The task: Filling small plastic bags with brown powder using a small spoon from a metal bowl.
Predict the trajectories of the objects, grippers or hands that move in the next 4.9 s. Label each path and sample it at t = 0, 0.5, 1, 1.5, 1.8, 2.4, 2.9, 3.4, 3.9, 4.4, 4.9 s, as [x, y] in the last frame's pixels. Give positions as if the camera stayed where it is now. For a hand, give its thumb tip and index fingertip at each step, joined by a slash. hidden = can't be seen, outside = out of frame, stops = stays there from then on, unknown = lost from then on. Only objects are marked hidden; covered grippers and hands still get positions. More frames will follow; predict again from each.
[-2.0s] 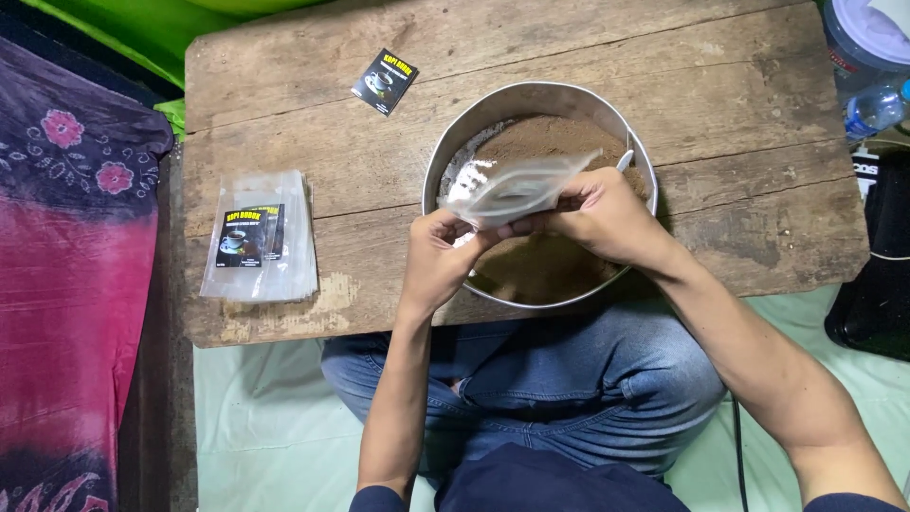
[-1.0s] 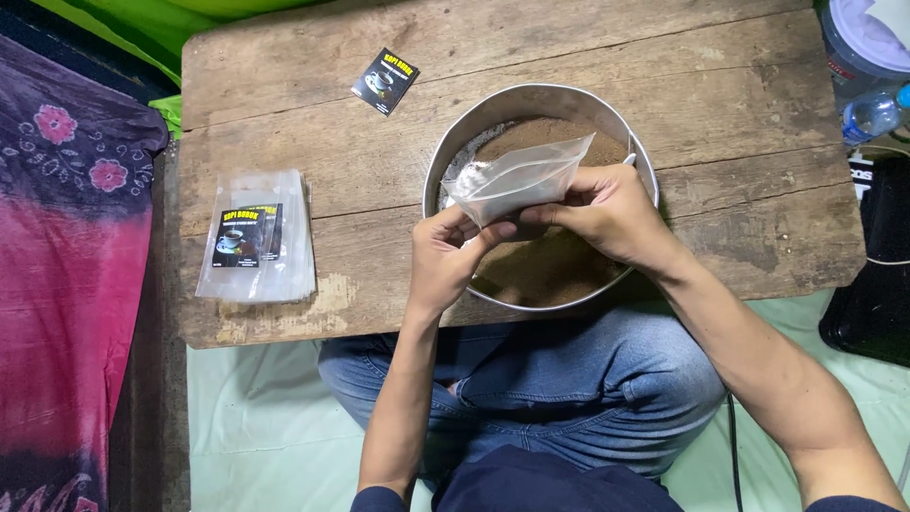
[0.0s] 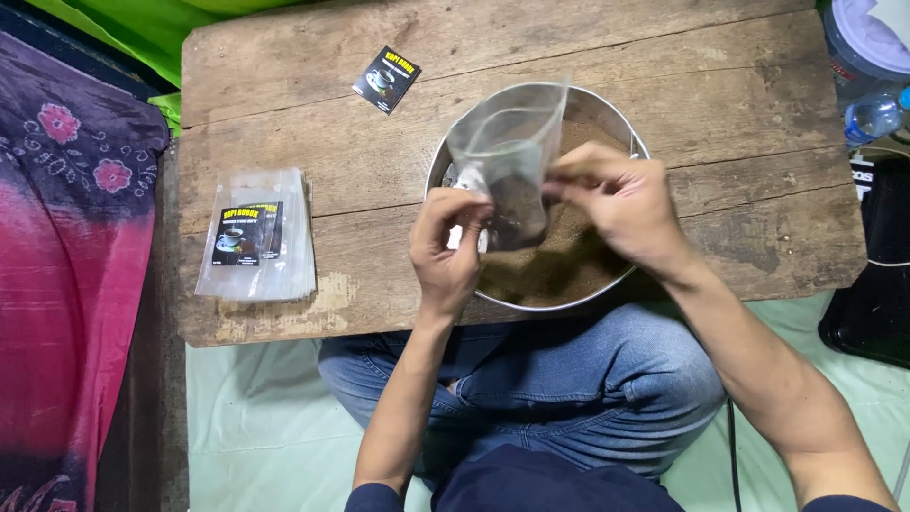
clear plastic zip pouch: [509, 164] [525, 154] [507, 165] [527, 161] [500, 171] [513, 165] [506, 154] [481, 193] [460, 205] [402, 184] [391, 167]
small metal spoon: [631, 162] [631, 162] [631, 162] [631, 162] [631, 162] [631, 162] [631, 162] [631, 162] [625, 182] [608, 191] [612, 178]
left hand: [489, 204]/[486, 196] [495, 214]/[491, 206] [474, 205]/[472, 205] [476, 199]/[482, 196] [491, 202]/[492, 194] [484, 200]/[485, 196] [472, 202]/[471, 200] [537, 225]/[426, 157] [521, 209]/[411, 166] [482, 180]/[383, 142] [463, 170]/[361, 119]
right hand: [547, 188]/[547, 179] [564, 164]/[569, 151] [548, 189]/[554, 177] [553, 172]/[556, 168] [530, 178]/[533, 174] [539, 181]/[539, 188] [540, 180]/[544, 174] [523, 218]/[521, 208] [596, 148]/[606, 125] [623, 181]/[611, 167] [634, 154]/[629, 142]

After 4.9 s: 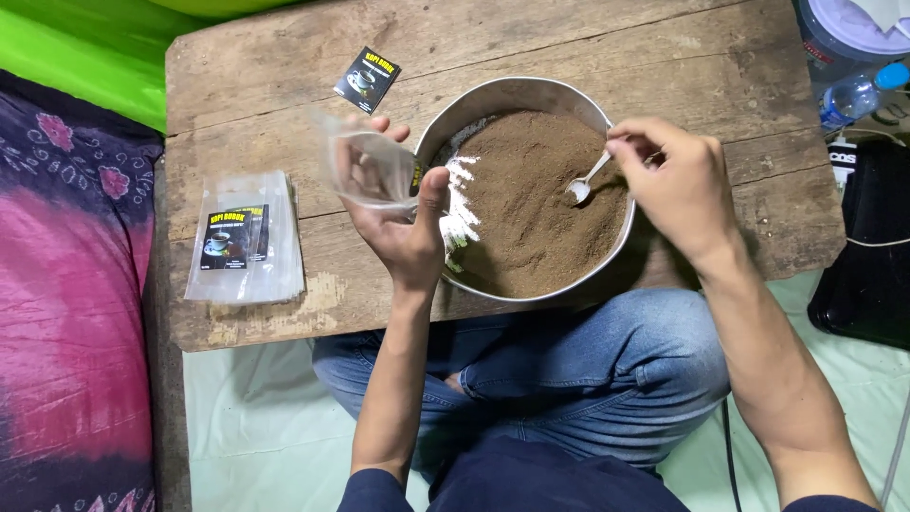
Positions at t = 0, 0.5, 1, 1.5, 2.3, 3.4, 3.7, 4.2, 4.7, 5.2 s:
clear plastic zip pouch: [373, 166] [442, 182] [450, 177] [466, 191] [489, 188] [439, 177] [471, 193] [487, 188] [488, 184] [420, 145]
small metal spoon: [594, 171] [614, 151] [607, 155] [614, 154] [583, 132] [611, 172] [629, 160] [627, 145] [513, 179] [624, 126]
left hand: [444, 167]/[341, 119] [486, 177]/[412, 140] [513, 202]/[429, 138] [524, 199]/[449, 146] [538, 207]/[468, 143] [514, 202]/[442, 115] [527, 206]/[469, 140] [539, 209]/[485, 142] [538, 204]/[489, 138] [477, 150]/[431, 96]
right hand: [616, 146]/[610, 134] [647, 122]/[648, 104] [633, 128]/[626, 116] [654, 118]/[659, 108] [637, 92]/[654, 68] [634, 153]/[636, 147] [669, 143]/[674, 132] [671, 124]/[682, 106] [528, 207]/[535, 187] [680, 113]/[701, 101]

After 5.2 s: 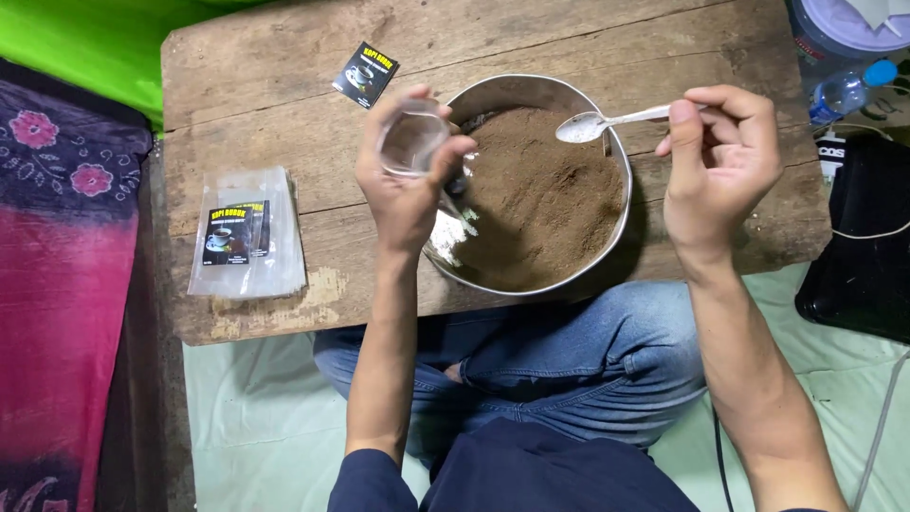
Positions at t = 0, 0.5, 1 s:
clear plastic zip pouch: [414, 141] [469, 173] [481, 186]
small metal spoon: [619, 119] [590, 154] [627, 131]
left hand: [471, 145]/[424, 91] [522, 175]/[471, 123] [527, 185]/[474, 135]
right hand: [675, 106]/[695, 93] [610, 133]/[605, 132] [668, 111]/[672, 97]

